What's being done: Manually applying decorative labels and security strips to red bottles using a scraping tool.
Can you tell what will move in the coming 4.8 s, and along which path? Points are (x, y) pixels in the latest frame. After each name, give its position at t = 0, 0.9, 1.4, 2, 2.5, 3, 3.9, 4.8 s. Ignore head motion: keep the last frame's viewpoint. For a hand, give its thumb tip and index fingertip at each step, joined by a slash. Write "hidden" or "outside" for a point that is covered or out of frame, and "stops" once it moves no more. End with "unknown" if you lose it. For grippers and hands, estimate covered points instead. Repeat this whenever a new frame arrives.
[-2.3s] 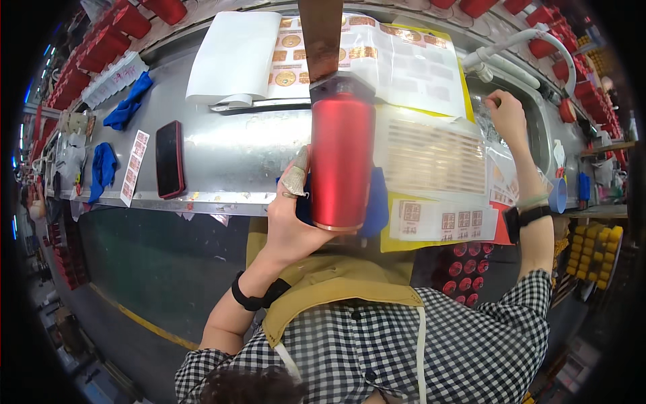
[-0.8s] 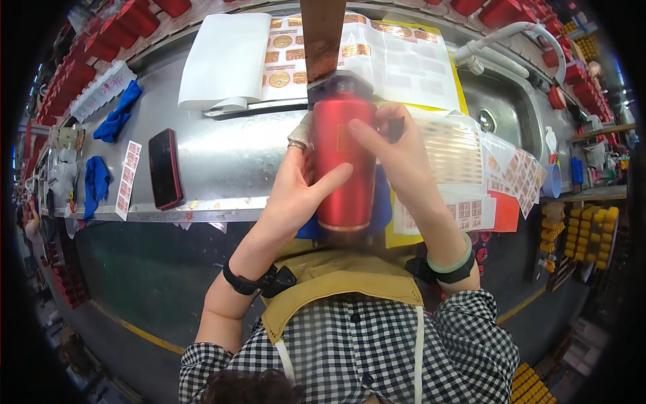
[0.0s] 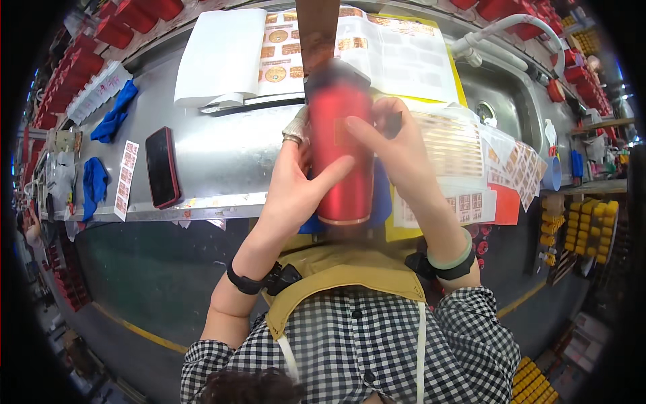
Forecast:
dark green scraper card: (390, 123) (390, 123) (387, 180) (367, 195) (365, 195) (406, 168) (388, 129) (386, 132)
left hand: (350, 161)/(318, 109) (344, 158)/(317, 110) (337, 155)/(314, 109) (337, 154)/(314, 110) (338, 155)/(313, 108) (287, 130)/(292, 106) (339, 156)/(313, 108) (349, 161)/(315, 110)
right hand: (345, 121)/(369, 112) (347, 119)/(368, 111) (383, 169)/(380, 151) (361, 188)/(361, 172) (360, 187)/(359, 172) (415, 148)/(407, 135) (354, 125)/(366, 125) (349, 133)/(368, 126)

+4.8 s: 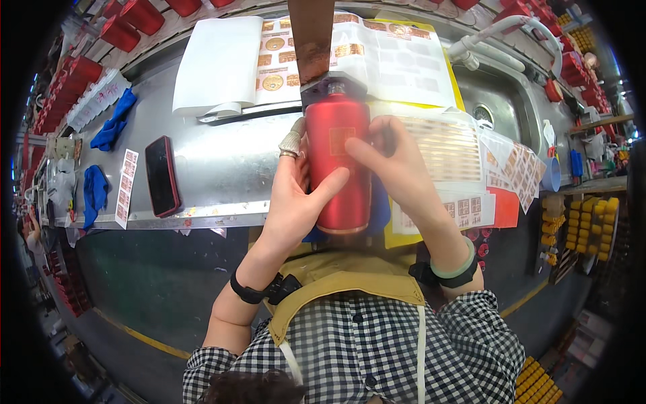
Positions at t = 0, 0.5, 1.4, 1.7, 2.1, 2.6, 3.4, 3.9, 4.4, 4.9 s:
dark green scraper card: (383, 140) (381, 107) (359, 105) (352, 145) (345, 188) hidden hidden (394, 159) (336, 241) (380, 158)
square gold decal label: (341, 141) (340, 142) (339, 144) (339, 144) (339, 144) hidden hidden (339, 141) (315, 142) hidden
left hand: (346, 171)/(312, 119) (341, 170)/(309, 122) (239, 142)/(258, 123) unknown
right hand: (346, 142)/(365, 134) (386, 123)/(369, 94) (374, 130)/(361, 118) (328, 246)/(321, 239) (362, 201)/(351, 199) (328, 150)/(321, 142) (330, 180)/(327, 173) (394, 168)/(395, 156) (360, 241)/(351, 236) (385, 163)/(385, 150)

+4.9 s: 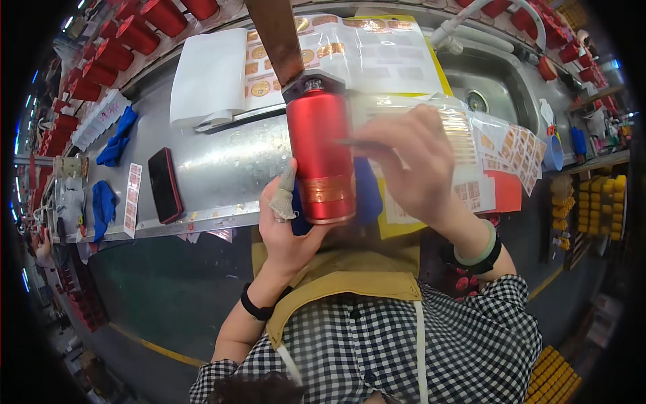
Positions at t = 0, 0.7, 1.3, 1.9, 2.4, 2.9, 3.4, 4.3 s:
dark green scraper card: (358, 143) (347, 161) (393, 199) (390, 211) (422, 160) (301, 173) (328, 131) (338, 177)
left hand: (334, 216)/(289, 164) (336, 213)/(292, 163) (320, 214)/(317, 204) (329, 224)/(326, 210) (339, 213)/(340, 203) (337, 213)/(309, 164) (331, 211)/(291, 156) (334, 216)/(286, 156)
right hand: (365, 149)/(360, 135) (363, 165)/(360, 156) (400, 189)/(412, 171) (396, 197)/(399, 190) (429, 157)/(430, 135) (323, 170)/(304, 160) (347, 138)/(335, 131) (367, 183)/(351, 178)

